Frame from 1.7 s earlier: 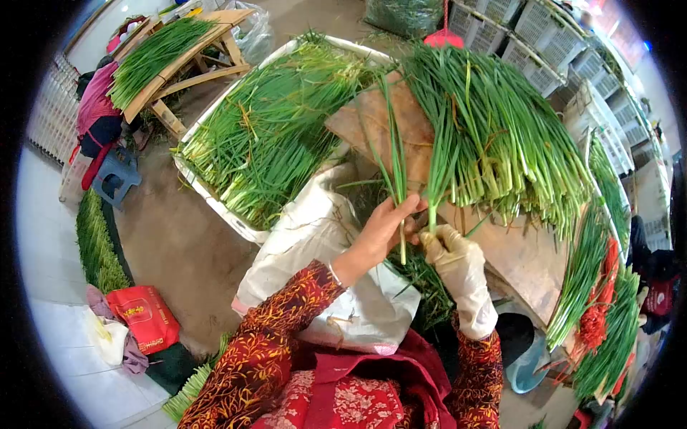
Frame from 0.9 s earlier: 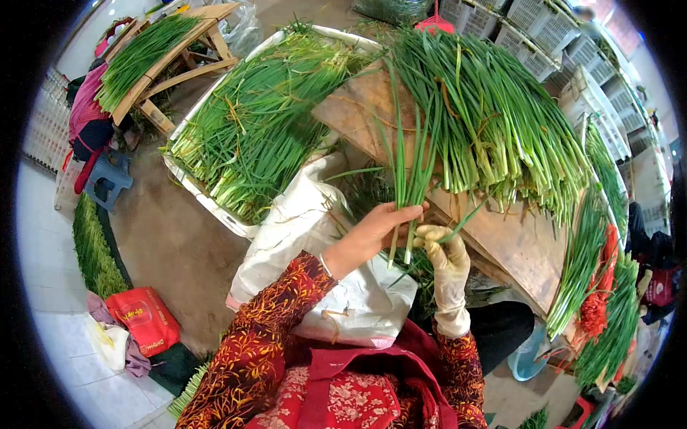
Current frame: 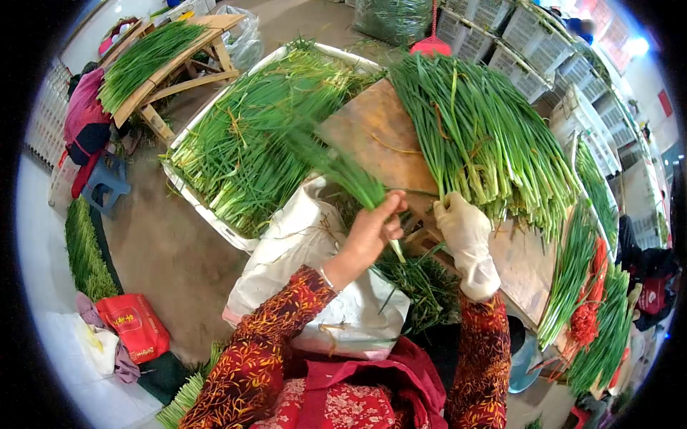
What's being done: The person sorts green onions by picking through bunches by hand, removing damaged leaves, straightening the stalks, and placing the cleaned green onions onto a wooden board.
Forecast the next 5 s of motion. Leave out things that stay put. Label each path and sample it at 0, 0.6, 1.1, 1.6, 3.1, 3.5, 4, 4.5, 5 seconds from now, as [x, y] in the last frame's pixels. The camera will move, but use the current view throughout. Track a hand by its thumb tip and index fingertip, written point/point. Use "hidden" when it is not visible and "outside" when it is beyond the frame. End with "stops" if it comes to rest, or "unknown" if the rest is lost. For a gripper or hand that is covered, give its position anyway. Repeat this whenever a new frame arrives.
bunch of green onions: [352, 177] [377, 197] [396, 195] [370, 178] [349, 180] [352, 182] [367, 189] [350, 191] [292, 154]
left hand: [393, 197]/[402, 197] [404, 227]/[407, 219] [409, 244]/[411, 244] [387, 206]/[396, 215] [386, 213]/[384, 212] [391, 221]/[390, 218] [387, 219]/[396, 225] [386, 216]/[397, 219] [357, 179]/[363, 168]
right hand: [438, 205]/[450, 202] [402, 255]/[397, 267] [410, 230]/[418, 219] [395, 291]/[390, 280] [420, 243]/[419, 241] [397, 222]/[402, 216] [401, 224]/[406, 216] [426, 242]/[423, 235] [439, 216]/[452, 204]

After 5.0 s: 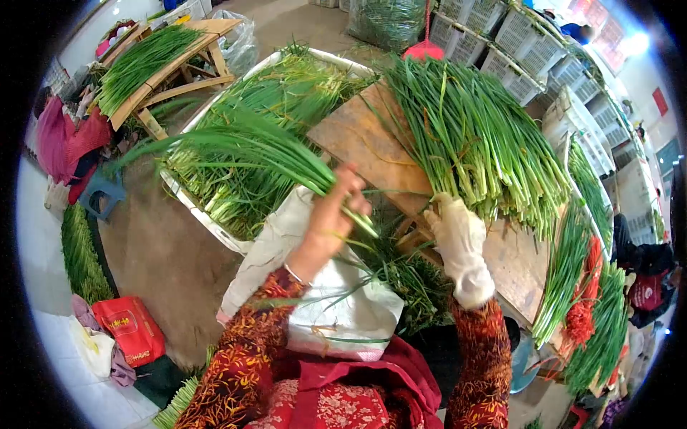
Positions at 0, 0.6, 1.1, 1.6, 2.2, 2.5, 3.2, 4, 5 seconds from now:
bunch of green onions: [284, 156] [343, 163] [349, 169] [344, 173] [334, 175] [334, 174] [356, 181] [316, 165] [335, 181]
green onion stalk: hidden hidden hidden hidden hidden hidden hidden [433, 160] [385, 185]
left hand: [348, 180]/[354, 169] [394, 211]/[396, 205] [386, 207]/[389, 207] [385, 213]/[386, 210] [378, 218]/[378, 214] [377, 217]/[378, 213] [388, 228]/[391, 225] [359, 199]/[360, 195] [375, 227]/[373, 219]
right hand: [429, 216]/[442, 204] [437, 209]/[446, 200] [411, 234]/[418, 223] [440, 207]/[452, 209] [439, 209]/[446, 199] [420, 222]/[427, 223] [392, 243]/[395, 235] [449, 198]/[458, 188] [386, 232]/[391, 229]

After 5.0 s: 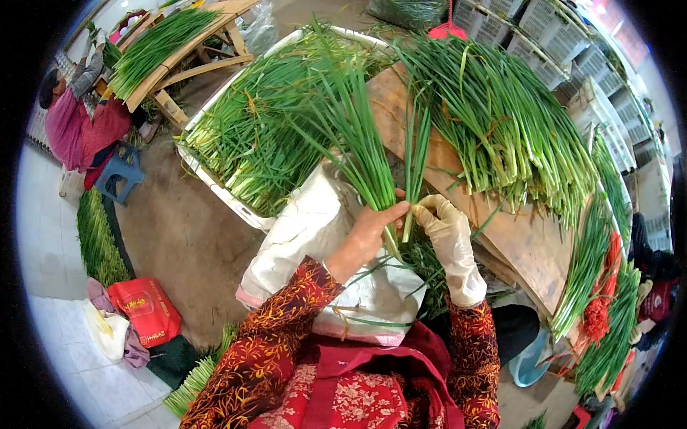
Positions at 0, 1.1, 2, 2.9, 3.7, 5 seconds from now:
bunch of green onions: [365, 156] [374, 160] [399, 165] [323, 138] [383, 165] [335, 152]
green onion stalk: [416, 161] [419, 166] [437, 182] hidden hidden hidden
left hand: [405, 205]/[403, 196] [407, 205]/[406, 202] [424, 219]/[431, 213] [386, 172]/[390, 157] [420, 205]/[421, 200] [395, 182]/[404, 168]
right hand: [417, 210]/[422, 208] [449, 239]/[445, 252] [461, 247]/[459, 240] [463, 244]/[470, 230] [428, 229]/[432, 227] [466, 192]/[476, 192]

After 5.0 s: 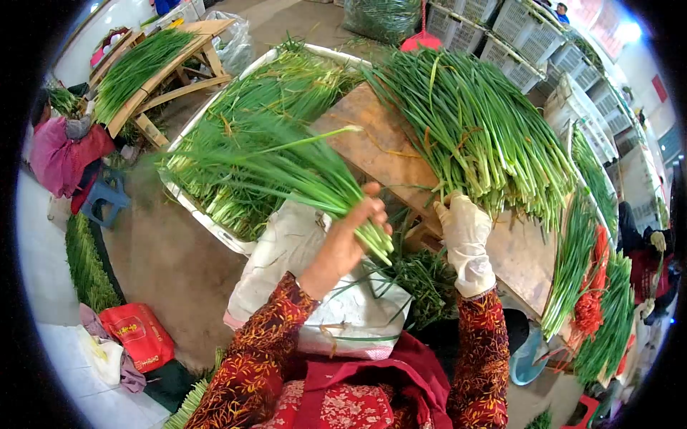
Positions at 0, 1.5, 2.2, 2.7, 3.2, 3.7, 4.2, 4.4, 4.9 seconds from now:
bunch of green onions: [306, 177] [323, 187] [346, 192] [288, 181] [343, 187] [353, 200] [351, 199] [359, 207] [358, 204]
green onion stalk: hidden hidden hidden hidden [419, 174] [411, 199] [405, 192] [412, 205] [410, 211]
left hand: [366, 203]/[375, 188] [378, 219]/[382, 203] [394, 234]/[395, 223] [344, 198]/[348, 190] [392, 231]/[394, 225] [394, 244]/[397, 239] [394, 239]/[394, 236] [405, 254]/[404, 246] [403, 248]/[400, 241]
right hand: [441, 205]/[451, 205] [439, 199]/[450, 198] [408, 229]/[414, 224] [429, 274]/[434, 263] [417, 239]/[425, 242] [407, 269]/[402, 279] [415, 260]/[413, 256] [430, 286]/[429, 280] [411, 277]/[423, 259]

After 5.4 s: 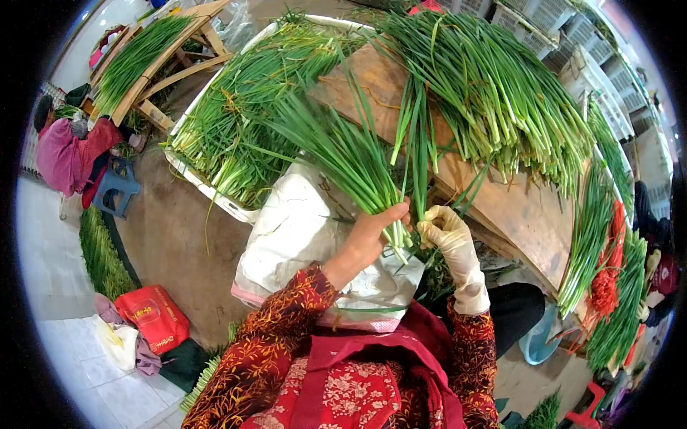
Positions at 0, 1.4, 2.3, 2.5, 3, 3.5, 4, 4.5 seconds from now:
bunch of green onions: [352, 161] [273, 159] [341, 154] [332, 148] [278, 139] [348, 156] [343, 157] [318, 192]
left hand: [402, 208]/[403, 196] [319, 230]/[341, 198] [395, 213]/[396, 199] [387, 208]/[387, 198] [359, 167]/[358, 153] [398, 207]/[403, 191] [405, 208]/[405, 193] [404, 228]/[405, 206]
right hand: [422, 225]/[426, 219] [382, 163]/[372, 165] [409, 193]/[409, 197] [409, 194]/[409, 199] [436, 193]/[452, 192] [418, 231]/[413, 235] [424, 232]/[416, 236] [477, 223]/[435, 180]

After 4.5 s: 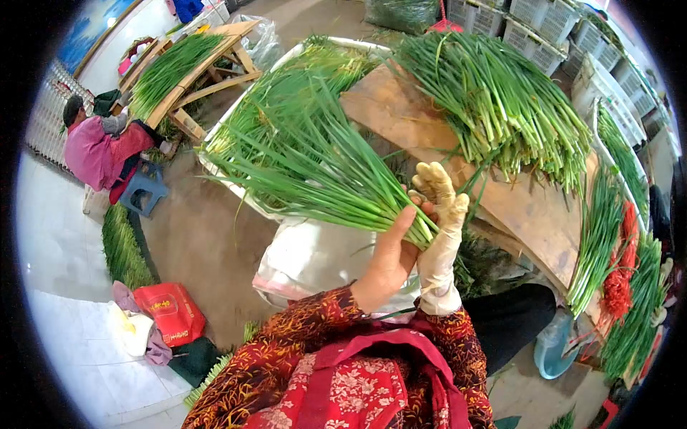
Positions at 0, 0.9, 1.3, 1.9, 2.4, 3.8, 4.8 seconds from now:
bunch of green onions: [335, 177] [360, 190] [356, 197] [362, 194] [488, 221] [604, 249] [610, 239]
left hand: [406, 209]/[409, 193] [419, 233]/[423, 217] [411, 253]/[412, 226] [400, 275]/[408, 252] [502, 356]/[572, 247] [588, 249]/[588, 226] [594, 250]/[604, 234]
right hand: [468, 199]/[433, 169] [414, 244]/[429, 211] [417, 243]/[427, 227] [420, 240]/[435, 225] [505, 324]/[530, 297] [593, 291]/[605, 280] [587, 307]/[593, 298]

